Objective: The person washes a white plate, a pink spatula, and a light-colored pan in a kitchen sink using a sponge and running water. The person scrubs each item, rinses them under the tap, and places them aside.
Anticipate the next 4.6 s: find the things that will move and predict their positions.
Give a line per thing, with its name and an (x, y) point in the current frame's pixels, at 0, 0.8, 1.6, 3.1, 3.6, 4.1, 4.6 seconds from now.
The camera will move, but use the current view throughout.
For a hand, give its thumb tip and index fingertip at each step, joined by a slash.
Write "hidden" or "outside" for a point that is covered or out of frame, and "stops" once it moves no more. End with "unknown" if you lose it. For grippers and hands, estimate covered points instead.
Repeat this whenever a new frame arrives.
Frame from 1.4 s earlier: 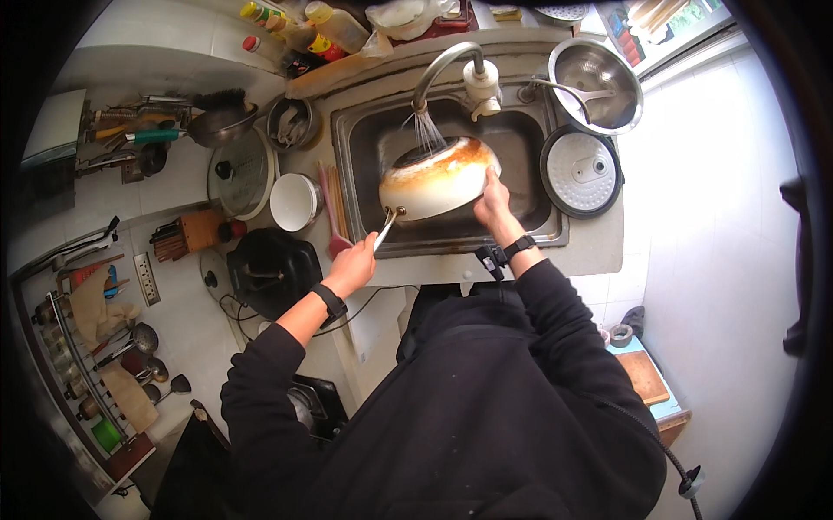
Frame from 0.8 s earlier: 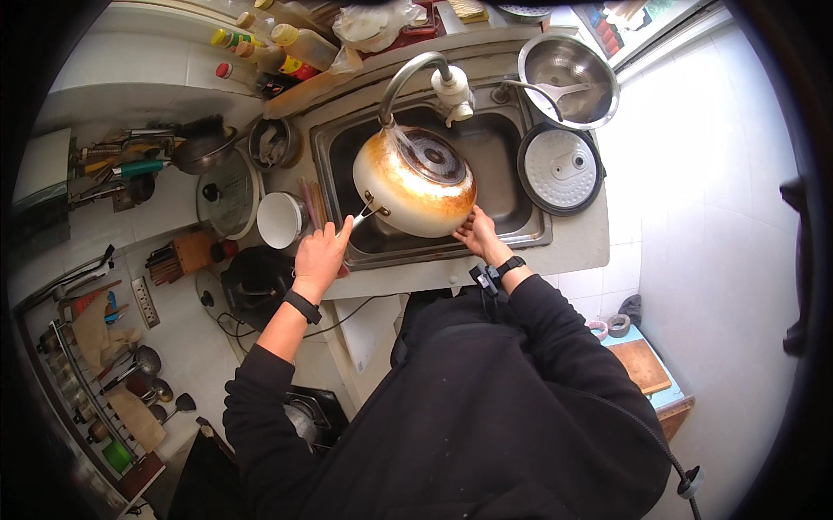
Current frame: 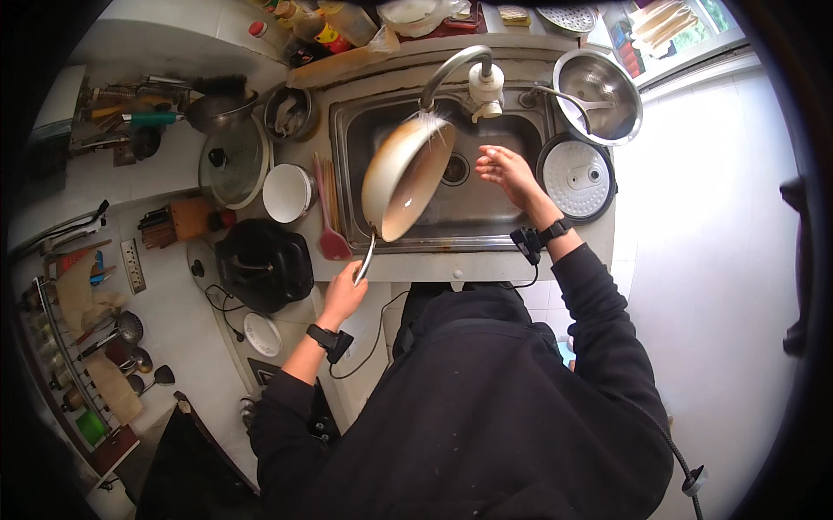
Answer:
cream pan with scorched base and metal handle: (407, 178) (413, 177) (394, 174) (407, 215) (404, 297) (403, 452) (401, 496)
left hand: (363, 280)/(363, 262) (408, 286)/(404, 285) (389, 283)/(385, 283) (346, 293)/(345, 281) (393, 361)/(390, 358) (481, 448)/(477, 449) (472, 477)/(473, 478)
right hand: (490, 152)/(480, 152) (483, 121)/(481, 126) (479, 115)/(477, 122) (485, 173)/(462, 172) (434, 274)/(419, 274) (389, 395)/(392, 391) (338, 454)/(341, 443)

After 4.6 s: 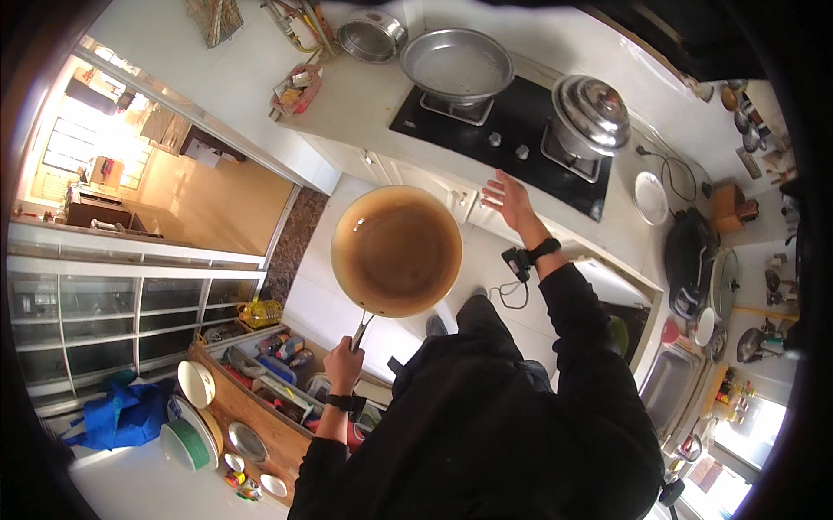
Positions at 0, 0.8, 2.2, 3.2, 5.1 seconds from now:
cream pan with scorched base and metal handle: (396, 251) (342, 100) (463, 63) (508, 84) hidden
wide shallow metal basin: (457, 64) (461, 75) (525, 227) (596, 312) (679, 390)
left hand: (358, 348)/(351, 346) (300, 206)/(295, 205) (388, 101)/(387, 97) (551, 266)/(549, 268) (705, 371)/(702, 359)
right hand: (498, 170)/(494, 174) (491, 117)/(489, 121) (497, 305)/(495, 302) (551, 355)/(549, 347) (633, 397)/(630, 393)

